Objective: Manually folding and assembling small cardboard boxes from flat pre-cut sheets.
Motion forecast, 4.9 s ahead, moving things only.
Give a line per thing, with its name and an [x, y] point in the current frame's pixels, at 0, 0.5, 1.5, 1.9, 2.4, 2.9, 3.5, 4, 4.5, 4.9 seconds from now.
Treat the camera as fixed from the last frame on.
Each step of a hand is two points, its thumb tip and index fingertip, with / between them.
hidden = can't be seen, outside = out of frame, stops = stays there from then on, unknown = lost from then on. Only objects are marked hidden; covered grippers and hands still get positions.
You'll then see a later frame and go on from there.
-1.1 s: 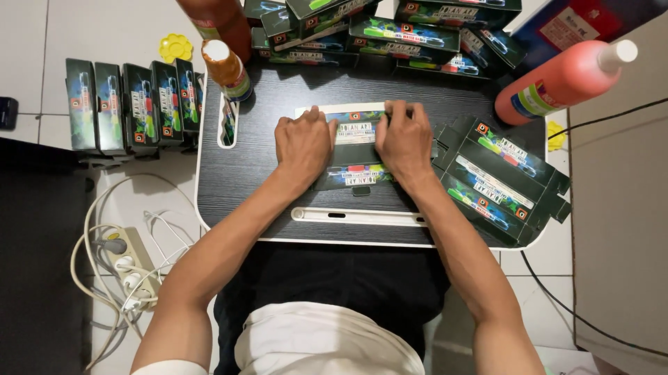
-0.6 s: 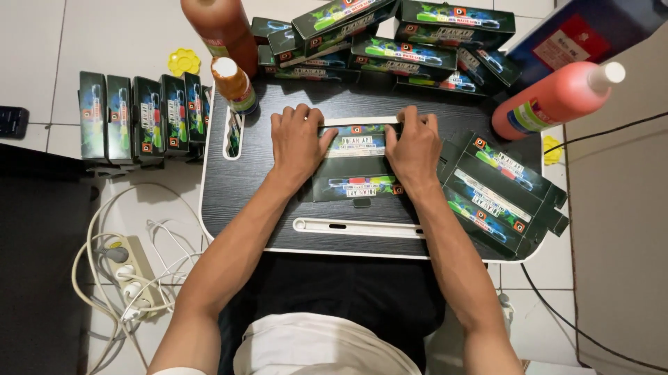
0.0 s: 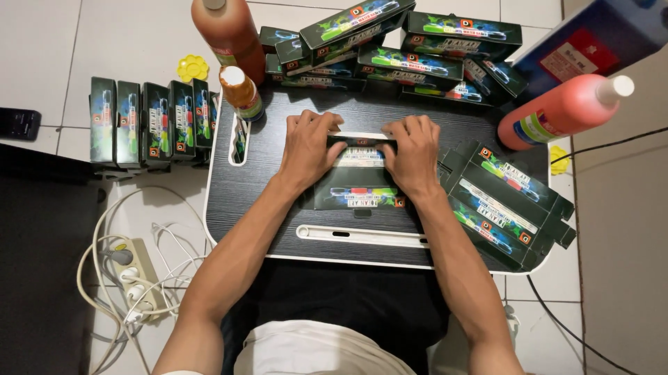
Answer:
dark green printed flat cardboard box sheet: [362, 172] [364, 169] [364, 165] [363, 170] [365, 169] [366, 167] [366, 160] stops
left hand: [343, 145]/[341, 123] [354, 159]/[341, 148] [361, 155]/[354, 135] [354, 162]/[351, 129] [352, 160]/[351, 126] [346, 155]/[353, 133] [346, 165]/[348, 156] [354, 158]/[359, 145] [361, 161]/[354, 140] [361, 165]/[346, 139]
right hand: [380, 144]/[384, 130] [376, 152]/[381, 152] [374, 150]/[373, 140] [375, 157]/[380, 131] [376, 159]/[380, 132] [389, 152]/[391, 146] [390, 161]/[385, 157] [375, 154]/[376, 143] [377, 160]/[369, 148] [406, 152]/[400, 141]

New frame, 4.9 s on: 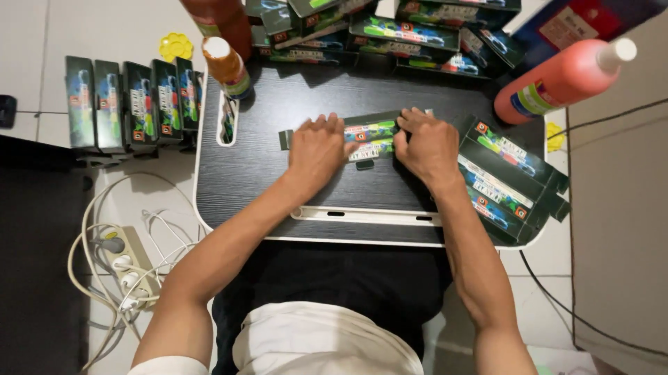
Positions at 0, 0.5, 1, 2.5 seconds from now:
dark green printed flat cardboard box sheet: [363, 138] [363, 132] [393, 109] [362, 151]
left hand: [356, 145]/[341, 119] [350, 139]/[326, 116] [366, 127]/[337, 89] [348, 147]/[335, 140]
right hand: [403, 131]/[396, 119] [416, 107]/[434, 86] [406, 125]/[433, 94] [377, 146]/[383, 131]

